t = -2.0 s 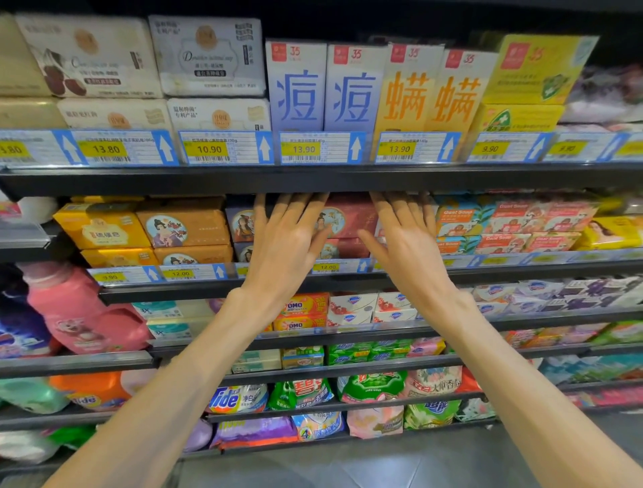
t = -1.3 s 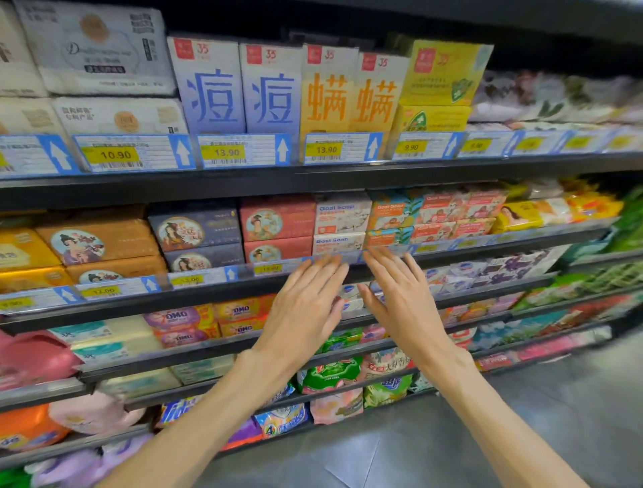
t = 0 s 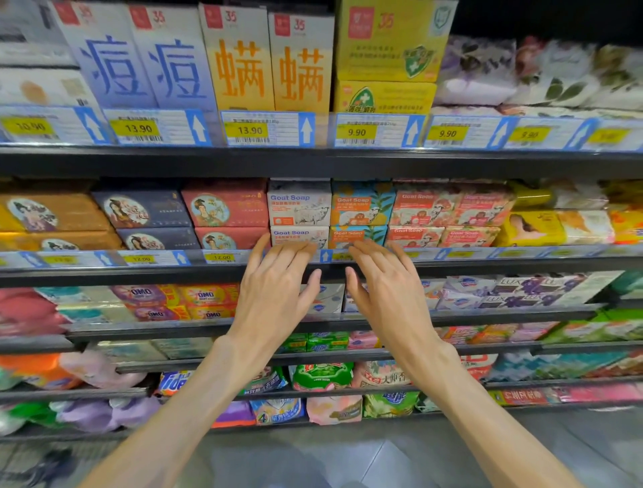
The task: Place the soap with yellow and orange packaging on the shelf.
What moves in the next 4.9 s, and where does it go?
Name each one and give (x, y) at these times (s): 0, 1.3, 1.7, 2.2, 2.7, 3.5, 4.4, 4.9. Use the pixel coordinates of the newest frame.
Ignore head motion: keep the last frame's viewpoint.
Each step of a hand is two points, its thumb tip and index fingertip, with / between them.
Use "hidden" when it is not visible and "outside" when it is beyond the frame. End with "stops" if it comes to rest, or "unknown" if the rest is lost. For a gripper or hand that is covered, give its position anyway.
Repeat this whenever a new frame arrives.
white Goat Soap box: (299, 204) (302, 202) (300, 201) (300, 201) (301, 202) (298, 203) (279, 202) (279, 202)
left hand: (315, 268)/(310, 245) (281, 216)/(281, 185) (326, 244)/(338, 216) (346, 254)/(357, 234) (280, 204)/(281, 179) (277, 202)/(282, 184) (339, 204)/(355, 181) (345, 202)/(355, 182)
right hand: (353, 267)/(355, 248) (318, 210)/(320, 176) (362, 234)/(361, 209) (379, 244)/(374, 219) (321, 207)/(325, 186) (311, 203)/(311, 183) (380, 206)/(384, 189) (381, 206)/(384, 187)

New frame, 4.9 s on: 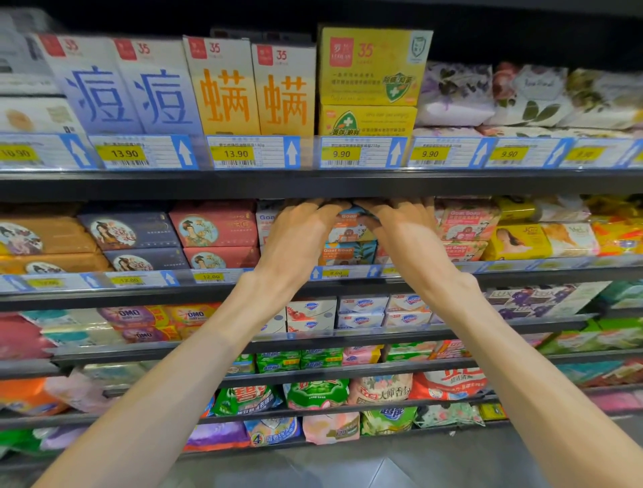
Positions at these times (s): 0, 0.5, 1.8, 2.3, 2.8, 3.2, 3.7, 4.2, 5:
white Goat Soap box: (267, 222) (305, 223) (293, 224) stops
orange and teal Goat Soap box: (350, 223) (340, 222) (402, 223) stops
pink Goat Soap box: (468, 220) (468, 220) (468, 220) (468, 220) (468, 220) (468, 220) (468, 220) (462, 219) (451, 219)
left hand: (333, 220)/(343, 201) (282, 226)/(292, 204) (426, 293)/(420, 269) (421, 283)/(417, 258) (413, 280)/(410, 269) (414, 279)/(410, 266) (464, 284)/(461, 263) (411, 248)/(422, 218) (408, 223)/(399, 219)
right hand: (369, 224)/(371, 205) (352, 227)/(354, 203) (461, 288)/(461, 262) (468, 282)/(462, 255) (432, 277)/(422, 253) (432, 284)/(421, 250) (478, 283)/(468, 252) (495, 241)/(486, 218) (474, 219)/(466, 199)

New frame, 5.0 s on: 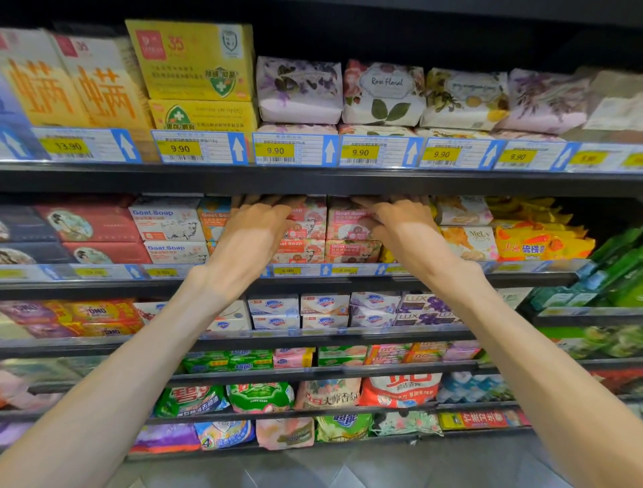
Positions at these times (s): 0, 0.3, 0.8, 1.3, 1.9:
left hand: (290, 222)/(283, 218) (293, 218)/(286, 215) (291, 219)/(284, 218) (282, 228)/(288, 209) (289, 234)/(294, 205)
right hand: (363, 219)/(361, 199) (362, 214)/(359, 193) (365, 212)/(356, 190) (369, 232)/(370, 212) (365, 236)/(365, 210)

